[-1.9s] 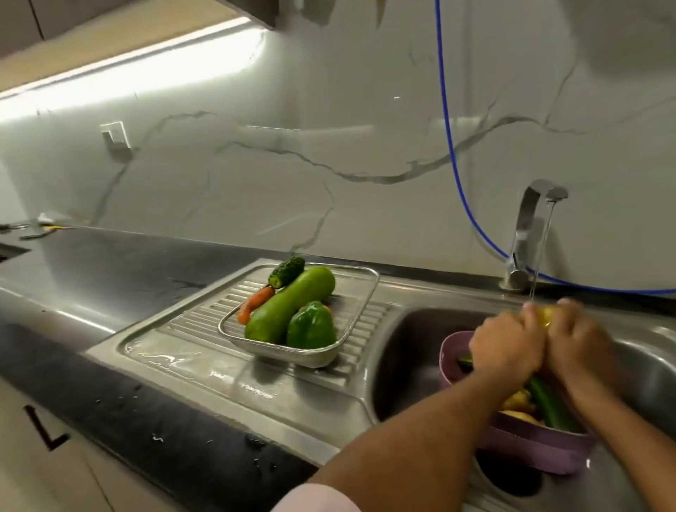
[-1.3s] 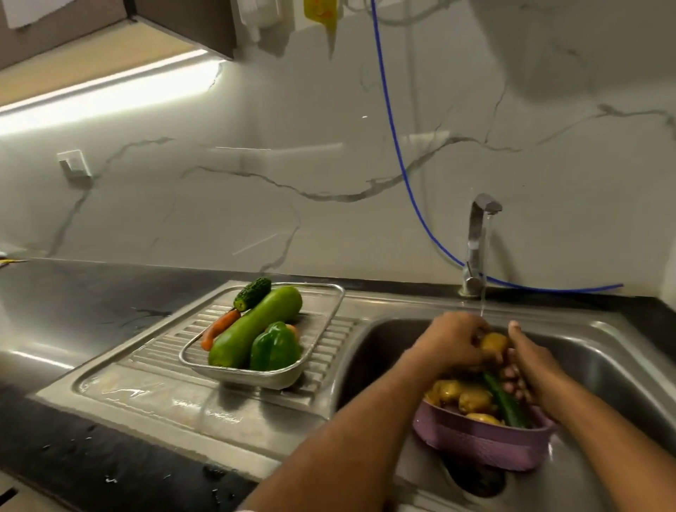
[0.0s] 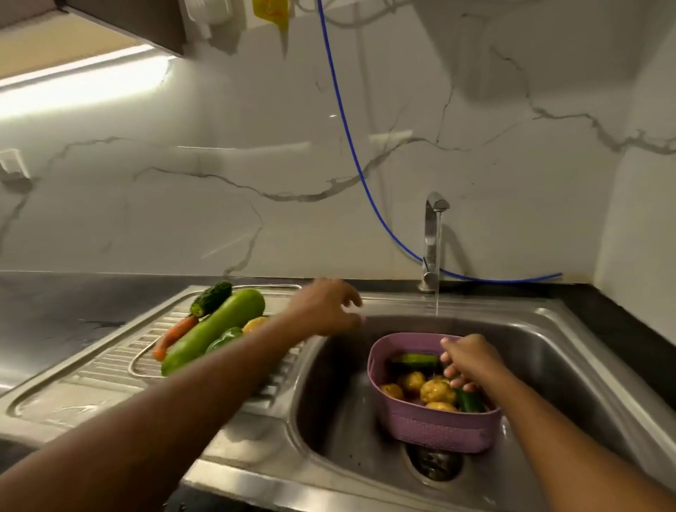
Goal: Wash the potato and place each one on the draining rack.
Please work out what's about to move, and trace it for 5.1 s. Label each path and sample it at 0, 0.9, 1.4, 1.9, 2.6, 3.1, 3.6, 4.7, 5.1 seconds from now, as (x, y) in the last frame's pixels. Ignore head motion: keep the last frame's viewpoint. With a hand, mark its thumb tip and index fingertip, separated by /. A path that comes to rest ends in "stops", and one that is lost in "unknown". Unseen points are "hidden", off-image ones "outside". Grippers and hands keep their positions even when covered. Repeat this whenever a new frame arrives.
oval yellow potato: (437, 392) (430, 380) (434, 336) (432, 330) (429, 322) (430, 331) (435, 322) (431, 321) (431, 329)
left hand: (364, 318)/(360, 305) (421, 403)/(430, 395) (429, 328)/(432, 331) (435, 328)/(434, 315) (429, 322)/(427, 306) (432, 334)/(436, 321) (423, 326)/(427, 311) (422, 307)/(433, 298) (417, 306)/(435, 310)
right hand: (443, 342)/(444, 366) (434, 381)/(434, 383) (445, 328)/(437, 338) (429, 320)/(419, 329) (438, 308)/(428, 314) (434, 319)/(435, 309) (425, 317)/(441, 301) (432, 307)/(433, 305) (435, 315)/(433, 314)

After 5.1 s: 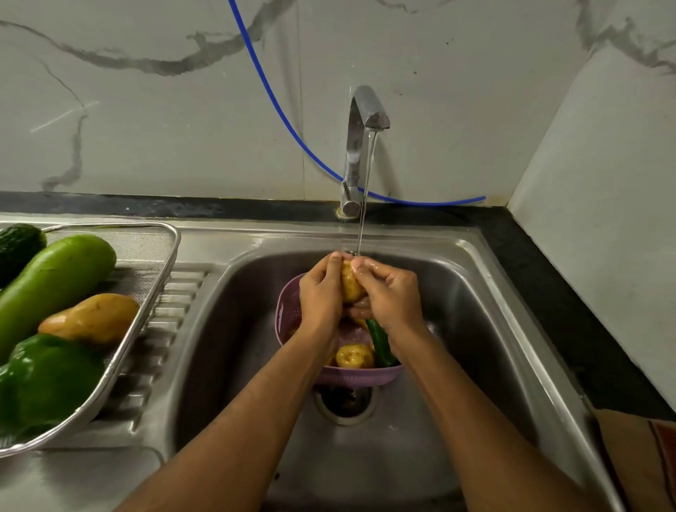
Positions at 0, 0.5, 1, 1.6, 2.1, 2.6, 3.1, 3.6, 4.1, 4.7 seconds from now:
oval yellow potato: (352, 280) (362, 278) (363, 278) (353, 267) (357, 278) (360, 275) (349, 267) (350, 268) (348, 267) (344, 256)
left hand: (338, 254)/(358, 258) (358, 266)/(361, 257) (358, 273)/(363, 252) (351, 280)/(344, 260) (367, 283)/(356, 262) (371, 282)/(360, 257) (358, 277)/(340, 245) (354, 278)/(343, 249) (356, 280)/(342, 249) (350, 268)/(338, 243)
right hand: (357, 263)/(356, 257) (373, 259)/(366, 259) (368, 256)/(371, 250) (350, 261)/(360, 238) (371, 250)/(357, 268) (367, 257)/(372, 251) (359, 258)/(356, 255) (357, 260)/(359, 252) (355, 259)/(352, 251) (352, 249)/(353, 237)

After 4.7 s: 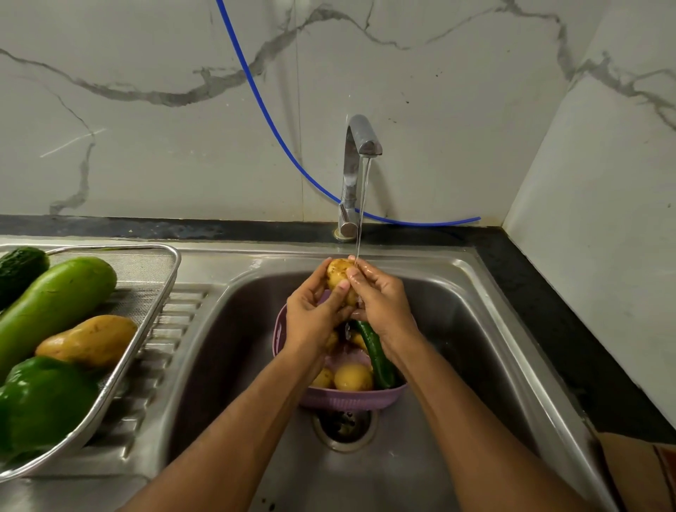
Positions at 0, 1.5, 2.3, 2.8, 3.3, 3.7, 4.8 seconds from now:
oval yellow potato: (341, 277) (353, 291) (351, 292) (350, 293) (356, 301) (347, 298) (347, 295)
left hand: (347, 289)/(335, 263) (357, 301)/(350, 272) (345, 308)/(334, 271) (356, 295)/(349, 281) (367, 305)/(356, 291) (354, 296)/(348, 290) (329, 283)/(358, 316)
right hand: (349, 270)/(350, 258) (358, 273)/(352, 280) (358, 285)/(351, 279) (366, 272)/(356, 276) (363, 271)/(356, 280) (360, 284)/(349, 280) (348, 286)/(351, 270)

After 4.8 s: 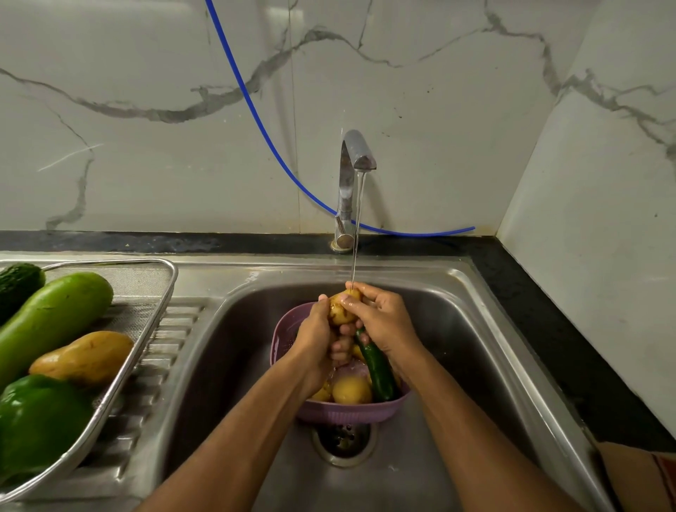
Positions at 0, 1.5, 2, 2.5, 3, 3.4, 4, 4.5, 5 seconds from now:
oval yellow potato: (344, 307) (338, 303) (339, 302) (342, 308) (358, 303) (339, 313) (343, 324) (350, 294) (346, 299)
left hand: (326, 295)/(355, 328) (321, 289)/(352, 323) (319, 293)/(341, 302) (325, 293)/(346, 297) (361, 302)/(364, 285) (322, 294)/(347, 315) (338, 301)/(365, 315) (347, 294)/(357, 287) (326, 308)/(354, 328)
right hand: (345, 297)/(348, 281) (342, 291)/(343, 279) (344, 291)/(344, 278) (347, 287)/(345, 283) (372, 282)/(360, 288) (353, 282)/(342, 295) (345, 298)/(349, 294) (353, 284)/(339, 288) (335, 302)/(327, 285)

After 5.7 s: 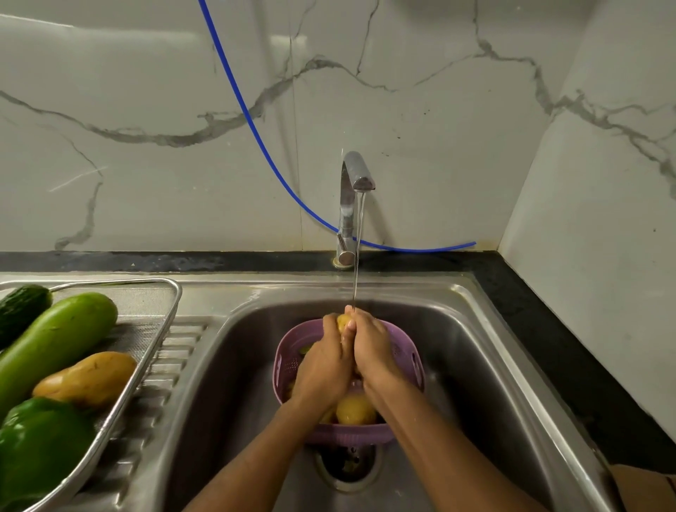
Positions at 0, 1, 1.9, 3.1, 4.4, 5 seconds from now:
oval yellow potato: (344, 323) (344, 313) (350, 312) (342, 316) (319, 343) (40, 338)
left hand: (350, 322)/(347, 318) (344, 313)/(347, 300) (336, 310)/(348, 295) (319, 300)/(340, 293) (332, 362)/(318, 310) (21, 380)/(74, 316)
right hand: (359, 311)/(346, 309) (355, 303)/(343, 304) (371, 294)/(356, 300) (369, 286)/(352, 311) (347, 320)/(339, 338) (343, 334)/(337, 353)

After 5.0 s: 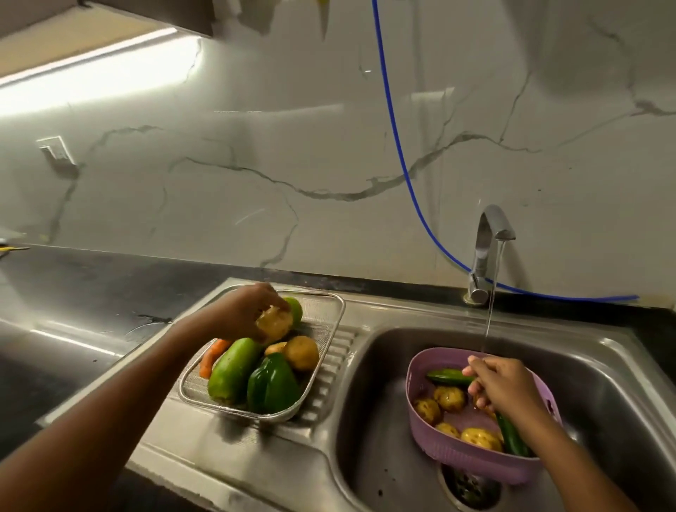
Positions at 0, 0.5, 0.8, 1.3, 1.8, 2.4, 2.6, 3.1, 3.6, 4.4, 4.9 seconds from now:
oval yellow potato: (275, 320) (269, 338) stops
small light green cucumber: (450, 377) (450, 377) (450, 377) (450, 377) (468, 373) (483, 364) (482, 367) (474, 342) (488, 343) (492, 342) (505, 349)
left hand: (265, 343)/(291, 310) (266, 337)/(293, 303) (401, 339)/(402, 317) (482, 420)/(478, 409) (463, 403)/(459, 368) (483, 362)/(484, 377) (475, 351)/(492, 376) (465, 339)/(475, 348) (482, 340)/(491, 350) (479, 343)/(490, 352) (492, 340)/(503, 348)
right hand: (474, 362)/(467, 378) (476, 364)/(469, 378) (486, 359)/(478, 376) (493, 377)/(497, 381) (476, 387)/(486, 373) (491, 356)/(488, 349) (482, 352)/(478, 340) (469, 343)/(471, 337) (483, 345)/(470, 353) (486, 337)/(472, 351) (499, 340)/(478, 351)

